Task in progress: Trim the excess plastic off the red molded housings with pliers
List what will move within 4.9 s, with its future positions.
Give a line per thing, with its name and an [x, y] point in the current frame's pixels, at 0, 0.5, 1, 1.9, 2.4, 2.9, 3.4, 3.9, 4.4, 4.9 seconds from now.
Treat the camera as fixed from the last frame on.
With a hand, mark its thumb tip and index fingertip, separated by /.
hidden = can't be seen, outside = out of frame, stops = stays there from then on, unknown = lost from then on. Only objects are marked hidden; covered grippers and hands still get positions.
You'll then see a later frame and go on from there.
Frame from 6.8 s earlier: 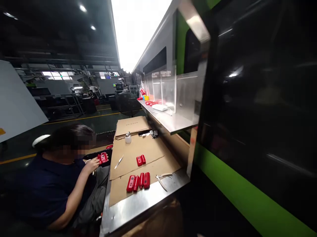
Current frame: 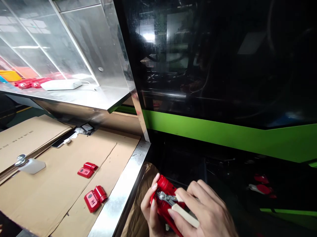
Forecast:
cream-handled cutting pliers: [177, 205] [192, 186] [184, 195] [191, 182] [169, 200] [167, 203] [169, 203] [172, 203] [174, 203] [183, 213]
red molded housing: [166, 201] [177, 206] [187, 212] [166, 196] [164, 209] [162, 212] [163, 213] [170, 215] [165, 215] [175, 196]
right hand: [174, 208]/[175, 196] [186, 190]/[186, 185] [188, 193]/[188, 199] [193, 184]/[185, 170] [169, 200]/[165, 182] [168, 203]/[163, 188] [169, 204]/[164, 185] [174, 200]/[173, 196] [174, 205]/[178, 206] [182, 201]/[178, 206]

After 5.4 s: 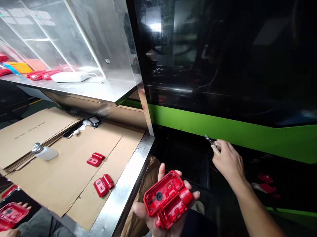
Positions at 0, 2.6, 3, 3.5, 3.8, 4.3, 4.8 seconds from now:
cream-handled cutting pliers: [213, 145] hidden hidden hidden hidden [212, 183] [190, 203]
red molded housing: [167, 199] [75, 178] stops
red molded housing: [104, 185] hidden hidden [182, 208] [180, 205] [169, 192] [171, 191]

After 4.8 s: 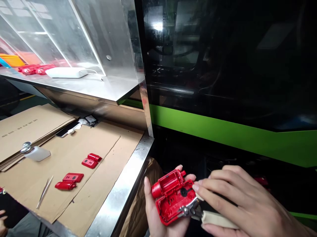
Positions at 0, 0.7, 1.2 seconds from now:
cream-handled cutting pliers: [199, 211] [183, 217] [183, 217]
red molded housing: [173, 196] [171, 203] [172, 203]
left hand: [150, 177]/[180, 167] [153, 179]/[184, 171] [154, 180]/[185, 175]
right hand: [206, 215]/[197, 192] [188, 208]/[179, 199] [187, 208]/[178, 198]

